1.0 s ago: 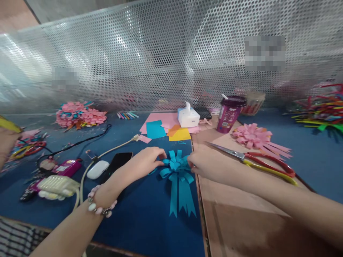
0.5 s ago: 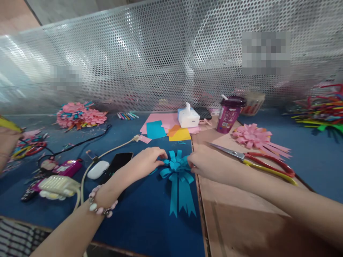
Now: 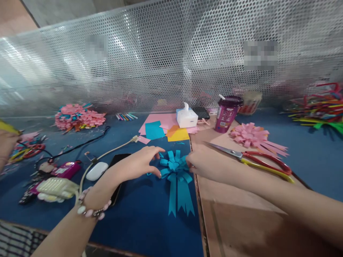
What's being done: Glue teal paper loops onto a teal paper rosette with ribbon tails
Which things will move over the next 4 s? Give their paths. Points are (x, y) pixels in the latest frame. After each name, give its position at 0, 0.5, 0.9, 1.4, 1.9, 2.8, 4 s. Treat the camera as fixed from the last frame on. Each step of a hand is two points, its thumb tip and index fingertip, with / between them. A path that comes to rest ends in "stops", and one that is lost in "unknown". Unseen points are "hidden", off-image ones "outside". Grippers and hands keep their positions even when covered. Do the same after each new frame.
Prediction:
left hand: (162, 174)/(166, 153) (162, 177)/(169, 155) (163, 177)/(170, 156) (164, 178)/(171, 158) (164, 178)/(168, 162) (164, 178)/(167, 162) (116, 129)/(117, 127)

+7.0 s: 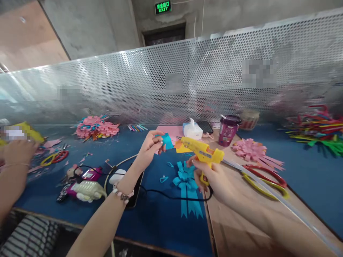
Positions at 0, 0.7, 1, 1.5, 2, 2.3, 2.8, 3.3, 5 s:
yellow hot glue gun: (202, 152) (199, 160) (198, 163) (196, 165) (196, 166) (196, 165) (195, 166) (195, 167) hidden
teal paper loop: (167, 141) (165, 144) (167, 144) (166, 145) (166, 145) (166, 145) (166, 145) (165, 145) (143, 125)
left hand: (162, 142)/(163, 136) (160, 147)/(161, 139) (161, 149)/(162, 141) (160, 149)/(162, 139) (160, 149)/(162, 139) (160, 150)/(162, 139) (160, 149)/(162, 139) (160, 149)/(162, 138) (141, 132)/(139, 127)

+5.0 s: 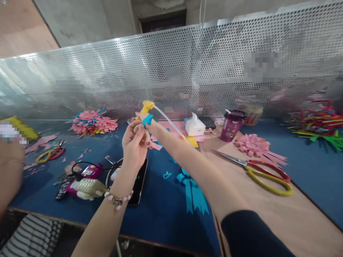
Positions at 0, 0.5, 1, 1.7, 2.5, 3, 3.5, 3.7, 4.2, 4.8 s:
teal paper rosette: (186, 175) (186, 175) (186, 175) (189, 171) (197, 159) (219, 177) (219, 189) (219, 191) (217, 193) (216, 194)
teal paper loop: (147, 120) (146, 121) (143, 121) (178, 146) (177, 151) (196, 175) (202, 182) (205, 183) stops
left hand: (145, 127)/(142, 122) (143, 126)/(141, 123) (141, 125)/(138, 124) (176, 147)/(176, 143) (173, 148)/(177, 140) (193, 168)/(199, 157) (196, 177)/(204, 163) (198, 181)/(208, 167) (197, 182)/(205, 166) (198, 182)/(206, 170)

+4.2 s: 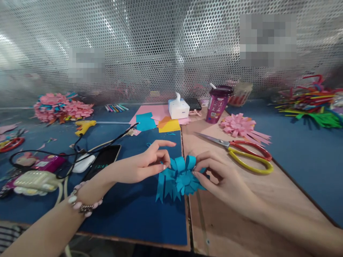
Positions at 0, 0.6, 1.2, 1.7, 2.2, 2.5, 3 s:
teal paper loop: (174, 165) (176, 166) (178, 165) (180, 163) stops
left hand: (165, 166)/(176, 147) (165, 167)/(176, 152) (165, 168)/(175, 149) (168, 176)/(175, 141) stops

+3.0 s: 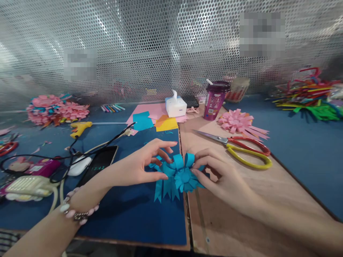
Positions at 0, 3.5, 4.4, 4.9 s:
teal paper rosette: (185, 174) (189, 190) stops
left hand: (166, 177)/(176, 145) (183, 186)/(188, 169) (173, 159)/(184, 172) (171, 157)/(183, 173)
right hand: (195, 170)/(195, 174) (205, 217)/(193, 216) (196, 192)/(190, 182) (188, 198)/(185, 182)

